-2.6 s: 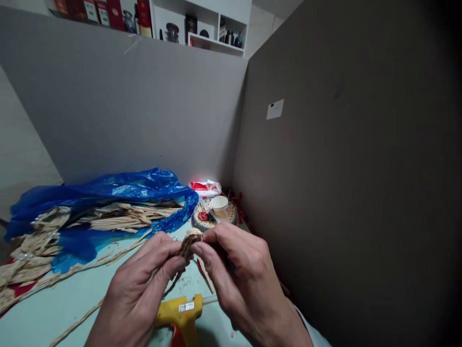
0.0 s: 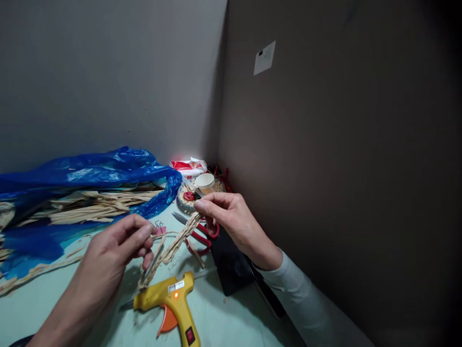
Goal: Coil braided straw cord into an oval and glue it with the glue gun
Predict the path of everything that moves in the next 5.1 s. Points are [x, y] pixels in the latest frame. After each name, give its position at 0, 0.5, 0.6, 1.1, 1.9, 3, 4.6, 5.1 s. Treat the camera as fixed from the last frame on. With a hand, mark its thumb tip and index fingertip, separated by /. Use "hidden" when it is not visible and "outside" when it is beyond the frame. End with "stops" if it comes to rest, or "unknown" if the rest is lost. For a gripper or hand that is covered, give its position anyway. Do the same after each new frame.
braided straw cord coiled into an oval: [180, 239] [180, 248] [179, 250] [185, 237] [172, 231] [164, 248] [150, 278] [153, 267]
right hand: [190, 200]/[201, 218] [181, 212]/[194, 228] [180, 214]/[194, 230] [183, 212]/[188, 221] [176, 233]/[171, 219] [161, 257]/[172, 244] [155, 278]/[161, 266] [156, 266]/[165, 256]

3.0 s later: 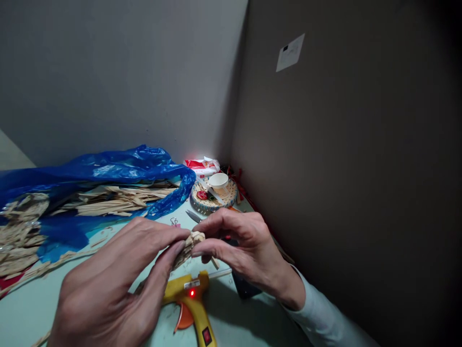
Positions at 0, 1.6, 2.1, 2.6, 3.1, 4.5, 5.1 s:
braided straw cord coiled into an oval: [188, 247] [176, 276] [178, 265] [186, 244] [192, 228] [174, 279] [162, 261]
left hand: [177, 250]/[192, 238] [193, 238]/[187, 234] [193, 234]/[188, 225] unknown
right hand: [187, 257]/[195, 243] [183, 277]/[185, 265] [183, 265]/[189, 256] [199, 233]/[204, 226] [210, 213]/[217, 209] [180, 251]/[178, 252] [166, 268]/[166, 271]

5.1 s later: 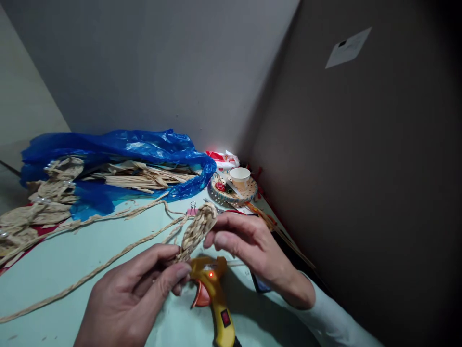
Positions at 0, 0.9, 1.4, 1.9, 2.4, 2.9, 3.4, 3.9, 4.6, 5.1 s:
braided straw cord coiled into an oval: [196, 231] [210, 231] [238, 216] [206, 272] [182, 256] [179, 270] [194, 263] [176, 262] [154, 270] [151, 271]
left hand: [189, 261]/[183, 261] [192, 270]/[194, 286] unknown
right hand: [206, 236]/[204, 240] [196, 243]/[205, 258] [218, 220]/[220, 233] [186, 280]/[185, 268] [180, 262]/[176, 291] [166, 290]/[165, 284] [203, 233]/[197, 238] [209, 224]/[214, 234] [143, 232]/[170, 247] [102, 236]/[155, 255]

